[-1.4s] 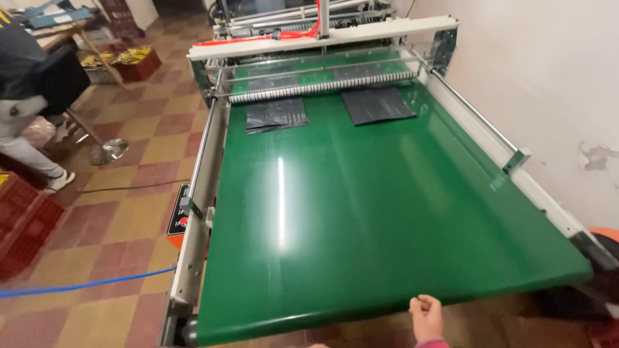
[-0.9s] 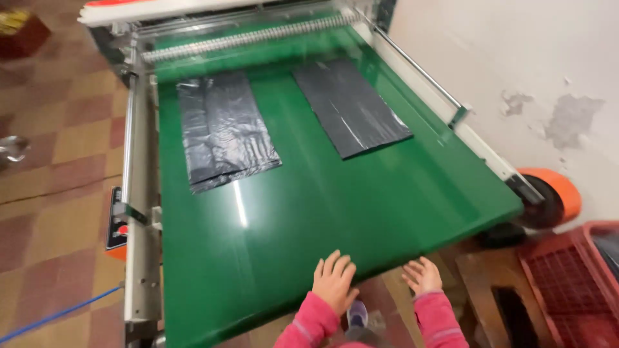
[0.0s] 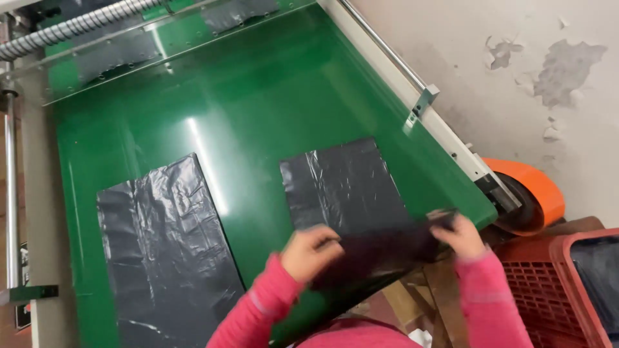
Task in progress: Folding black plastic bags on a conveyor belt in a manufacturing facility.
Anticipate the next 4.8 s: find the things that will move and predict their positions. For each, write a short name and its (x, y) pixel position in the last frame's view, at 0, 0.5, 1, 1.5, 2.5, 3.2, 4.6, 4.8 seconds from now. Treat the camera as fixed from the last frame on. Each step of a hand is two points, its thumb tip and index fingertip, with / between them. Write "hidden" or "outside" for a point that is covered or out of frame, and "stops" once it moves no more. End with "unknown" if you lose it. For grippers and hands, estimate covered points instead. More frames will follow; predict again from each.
black plastic bag: (353, 215) (338, 178) (336, 182) (346, 187) (359, 228) (377, 221) stops
black plastic bag: (169, 259) (169, 259) (169, 259) (169, 259) (169, 259) (221, 277) (234, 261) (231, 255)
left hand: (337, 246)/(335, 239) (285, 172)/(278, 169) (273, 200)/(301, 193) (312, 242)/(307, 229) (328, 254)/(314, 238) outside (146, 239)/(137, 239) (167, 244)/(161, 240)
right hand: (431, 233)/(428, 212) (357, 151)/(363, 130) (366, 184)/(361, 175) (361, 227)/(351, 209) (386, 259)/(393, 245) outside/(316, 329) (215, 206)/(213, 185) (220, 207)/(218, 198)

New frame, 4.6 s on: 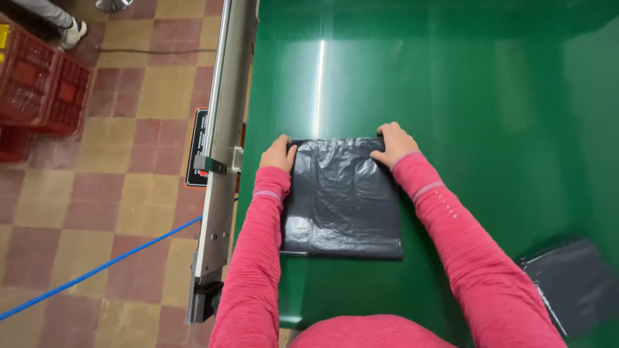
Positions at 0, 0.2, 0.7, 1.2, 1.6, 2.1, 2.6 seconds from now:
black plastic bag: (341, 198) (344, 193) (330, 208) (335, 218) (327, 204) (335, 223) (503, 225)
left hand: (295, 145)/(287, 140) (317, 164)/(310, 156) (270, 204)/(270, 190) (310, 261)/(305, 257) (307, 205)/(302, 201) (337, 229)/(327, 224) (531, 220)/(510, 208)
right hand: (371, 150)/(381, 127) (375, 153)/(377, 143) (373, 241)/(369, 234) (321, 276)/(312, 264) (349, 232)/(348, 236) (367, 250)/(371, 247) (557, 271)/(599, 275)

